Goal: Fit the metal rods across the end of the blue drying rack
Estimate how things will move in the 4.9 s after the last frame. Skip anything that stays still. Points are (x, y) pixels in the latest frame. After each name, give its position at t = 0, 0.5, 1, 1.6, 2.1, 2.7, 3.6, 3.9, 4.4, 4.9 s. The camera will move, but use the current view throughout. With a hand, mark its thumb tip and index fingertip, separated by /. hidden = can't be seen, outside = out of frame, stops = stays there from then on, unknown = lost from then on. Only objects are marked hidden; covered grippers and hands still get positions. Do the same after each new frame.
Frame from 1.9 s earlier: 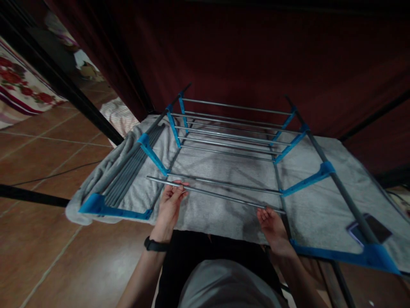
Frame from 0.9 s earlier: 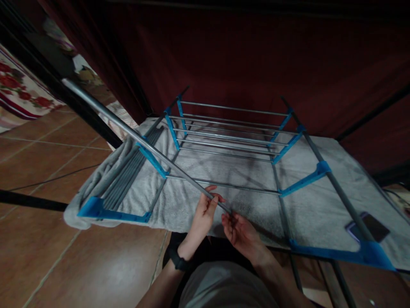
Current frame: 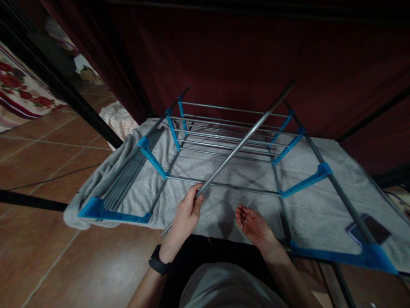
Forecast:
silver metal rod: (225, 161) (209, 203) (212, 217) (220, 211) (220, 206) stops
left hand: (202, 197)/(204, 188) (199, 212)/(200, 209) (202, 222)/(207, 219) (201, 214)/(205, 214) (197, 209)/(200, 207) (187, 205)/(193, 202) (183, 205)/(193, 197) stops
right hand: (241, 210)/(241, 208) (246, 208)/(246, 204) (256, 207)/(257, 203) (263, 209)/(265, 207) (263, 208)/(265, 207) (266, 209)/(266, 206) stops

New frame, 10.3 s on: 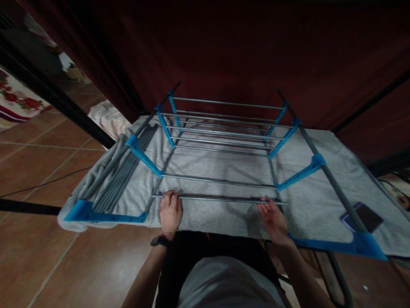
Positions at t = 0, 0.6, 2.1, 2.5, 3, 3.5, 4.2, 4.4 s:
silver metal rod: (218, 199) (218, 200) (213, 201) (215, 203) (216, 210) (211, 217) (212, 214) (218, 207)
left hand: (178, 201)/(180, 195) (175, 201)/(177, 196) (192, 206)/(199, 199) (195, 209)/(200, 203) (196, 219)/(200, 211) (195, 229)/(197, 221) (200, 224)/(201, 218) (204, 221)/(203, 214)
right hand: (269, 201)/(270, 201) (268, 202)/(269, 202) (257, 202)/(257, 203) (263, 199)/(264, 200) (266, 198)/(266, 199) (257, 197)/(257, 198) (240, 192)/(239, 193) (234, 192)/(231, 192)

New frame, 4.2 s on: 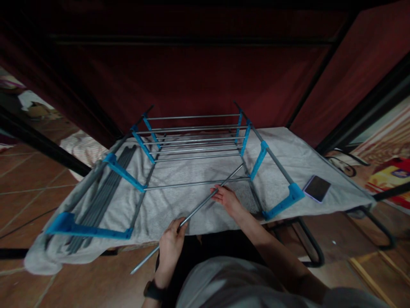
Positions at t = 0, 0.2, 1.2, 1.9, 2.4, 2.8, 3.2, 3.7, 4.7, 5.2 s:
silver metal rod: (195, 211) (198, 203) (152, 189) (186, 202) (199, 202) (203, 200) (202, 202) (201, 206) (199, 201) (196, 197)
left hand: (185, 223)/(187, 219) (188, 219)/(188, 215) (182, 201)/(177, 195) (170, 203)/(170, 203) (169, 197)/(168, 207) (171, 206)/(174, 206) (169, 207)/(176, 201) (169, 207)/(174, 202) (164, 209)/(170, 202) (143, 206)/(139, 202)
right hand: (217, 186)/(216, 188) (209, 185)/(208, 187) (194, 193)/(183, 185) (204, 203)/(195, 199) (223, 202)/(222, 201) (226, 201)/(223, 202) (224, 202)/(222, 202) (224, 211)/(221, 210) (238, 198)/(237, 195) (233, 189)/(234, 193)

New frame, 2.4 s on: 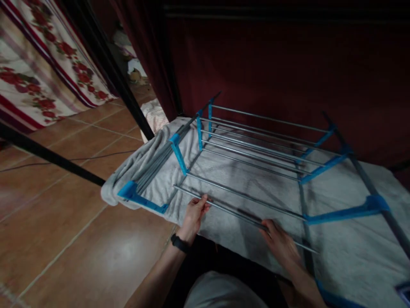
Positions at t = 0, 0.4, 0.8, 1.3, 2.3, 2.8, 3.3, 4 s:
silver metal rod: (235, 215) (239, 214) (236, 214) (235, 219) (233, 212) (234, 207) stops
left hand: (208, 194)/(204, 203) (207, 203)/(209, 204) (203, 202)/(211, 199) (203, 201)/(208, 198) (198, 201)/(205, 196) (183, 189)/(181, 183) unknown
right hand: (263, 230)/(260, 227) (264, 229)/(260, 227) (262, 229)/(258, 226) (261, 242)/(256, 237) (281, 234)/(280, 229) (283, 223)/(280, 227) (288, 219)/(286, 222) (304, 223)/(299, 225)

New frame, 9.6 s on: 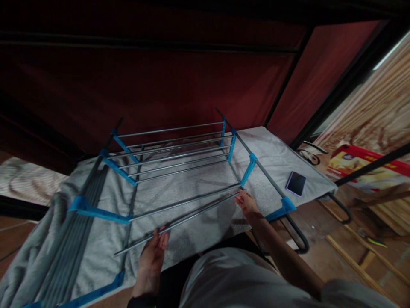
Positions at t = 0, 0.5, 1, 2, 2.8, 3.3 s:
silver metal rod: (188, 219) (187, 221) (191, 221) (198, 221) (200, 218) (199, 218)
left hand: (158, 234)/(157, 231) (156, 236)/(155, 233) (157, 236)/(154, 240) (166, 241)/(169, 231) (162, 244)/(172, 230) (150, 245)/(153, 236)
right hand: (238, 190)/(243, 194) (235, 196)/(239, 199) (234, 201)/(236, 201) stops

